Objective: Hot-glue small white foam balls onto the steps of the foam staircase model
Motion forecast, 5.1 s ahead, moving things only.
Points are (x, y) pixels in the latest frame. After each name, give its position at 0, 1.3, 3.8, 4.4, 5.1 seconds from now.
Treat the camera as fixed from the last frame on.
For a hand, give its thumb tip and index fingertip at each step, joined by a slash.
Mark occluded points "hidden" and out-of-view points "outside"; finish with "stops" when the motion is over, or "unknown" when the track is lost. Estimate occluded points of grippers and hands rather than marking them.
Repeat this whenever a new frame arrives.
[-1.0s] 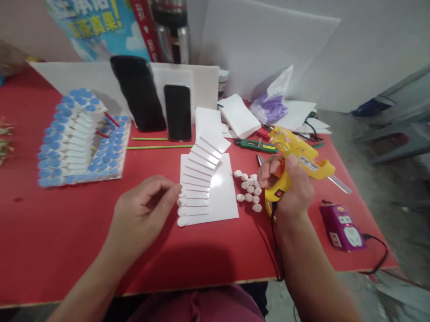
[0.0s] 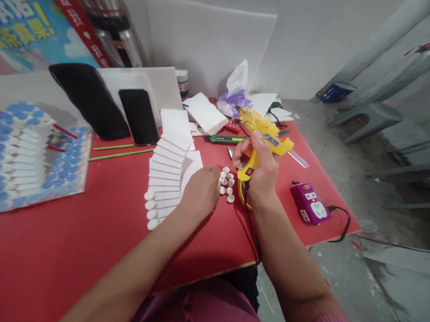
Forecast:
yellow hot glue gun: (263, 136) (201, 177) (189, 185) stops
small white foam ball: hidden (130, 176) (137, 177) stops
left hand: (217, 181)/(220, 181) (136, 179)/(132, 170) (135, 180)/(137, 172) stops
right hand: (257, 128)/(246, 154) (185, 185)/(182, 192) (169, 196)/(186, 215) (169, 195)/(177, 209) (170, 193)/(187, 215)

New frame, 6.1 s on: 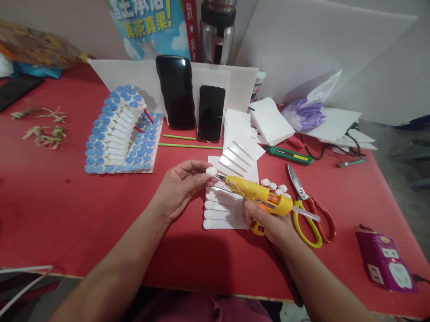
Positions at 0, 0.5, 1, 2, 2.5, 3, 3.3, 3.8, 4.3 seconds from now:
yellow hot glue gun: (261, 196) (286, 187) (285, 184) (285, 185) (312, 180) (364, 192) (352, 191) (346, 194) (341, 195)
small white foam ball: (211, 171) (210, 183) (212, 184) (214, 186) (217, 186) (222, 185) (220, 185) (213, 187) (213, 187)
left hand: (212, 175)/(209, 166) (209, 187)/(211, 180) (209, 188)/(212, 183) (209, 186)/(218, 186) (211, 187)/(217, 185) (217, 185)/(216, 184) (216, 185)/(216, 183) (206, 178)/(207, 178) (209, 182)/(207, 185)
right hand: (244, 201)/(249, 225) (267, 194)/(264, 216) (266, 192)/(265, 215) (265, 191)/(264, 215) (286, 182)/(273, 195) (341, 191)/(335, 193) (333, 190)/(333, 200) (328, 195)/(330, 204) (339, 246)/(344, 239)

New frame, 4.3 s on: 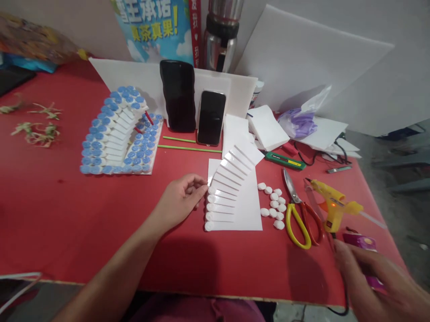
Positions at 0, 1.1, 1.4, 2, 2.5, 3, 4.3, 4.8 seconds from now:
left hand: (209, 185)/(206, 188) (207, 187)/(207, 189) (208, 187)/(207, 190) (216, 205)/(206, 198) (217, 204)/(208, 197) (217, 193)/(215, 191) (205, 181)/(199, 172) (249, 205)/(258, 203)
right hand: (328, 247)/(333, 241) (220, 198)/(206, 197) (222, 195)/(208, 189) (222, 197)/(208, 195) (225, 198)/(211, 192) (231, 199)/(220, 193) (319, 221)/(314, 226) (316, 201)/(320, 211)

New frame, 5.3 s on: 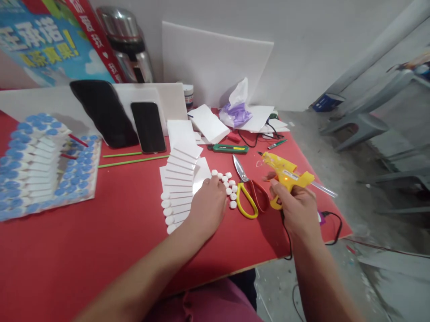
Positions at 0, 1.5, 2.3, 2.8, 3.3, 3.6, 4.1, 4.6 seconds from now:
yellow hot glue gun: (288, 174) (193, 184) (191, 186) (191, 186) (193, 187) (194, 186) (199, 179) (206, 173)
left hand: (224, 195)/(223, 196) (153, 179)/(153, 174) (153, 181)/(155, 176) (153, 182)/(154, 176) (152, 182)/(153, 176) (152, 182)/(154, 176) (152, 181)/(151, 173) (156, 190)/(159, 182)
right hand: (272, 181)/(267, 180) (186, 196)/(190, 209) (184, 196)/(193, 214) (184, 197)/(195, 216) (185, 198)/(196, 217) (186, 197)/(197, 217) (193, 188)/(198, 208) (202, 182)/(203, 199)

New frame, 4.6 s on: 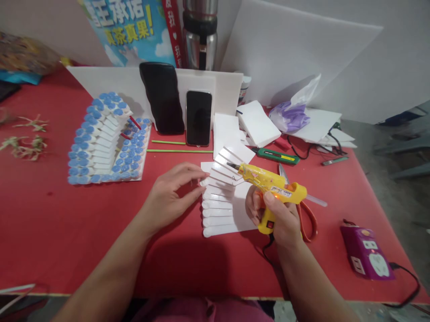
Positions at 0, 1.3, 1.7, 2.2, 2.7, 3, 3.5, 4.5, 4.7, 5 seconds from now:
yellow hot glue gun: (272, 184) (288, 181) (286, 182) (284, 183) (281, 184) (279, 183) (281, 184) (273, 186) (289, 188) (274, 209)
small white foam ball: (204, 182) (210, 186) (210, 187) (210, 187) (208, 188) stops
left hand: (205, 187)/(209, 180) (209, 188)/(215, 187) (208, 187)/(213, 186) (210, 187)/(213, 186) (202, 174)/(200, 175) (214, 182)/(207, 178) (216, 185)/(208, 179) (210, 188)/(202, 190) (212, 191)/(202, 191) (211, 192)/(200, 191)
right hand: (263, 193)/(258, 212) (265, 189)/(260, 207) (264, 189)/(259, 207) (262, 188)/(258, 207) (264, 189)/(259, 208) (262, 190)/(258, 208) (261, 188)/(258, 207) (255, 192)/(253, 202) (266, 196)/(264, 201) (260, 212)/(265, 208)

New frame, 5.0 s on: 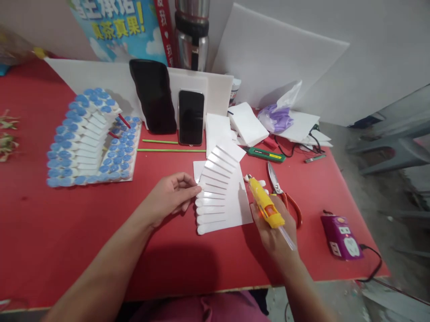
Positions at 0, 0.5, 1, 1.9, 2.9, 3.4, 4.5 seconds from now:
yellow hot glue gun: (265, 202) (269, 191) (302, 189) (302, 184) (285, 209) stops
scissors with yellow and red handles: (279, 194) (280, 192) (281, 188) hidden (290, 186) stops
right hand: (251, 208)/(256, 204) (254, 195)/(251, 186) (279, 192)/(270, 190) (284, 184)/(276, 191) (273, 217)/(277, 213) unknown

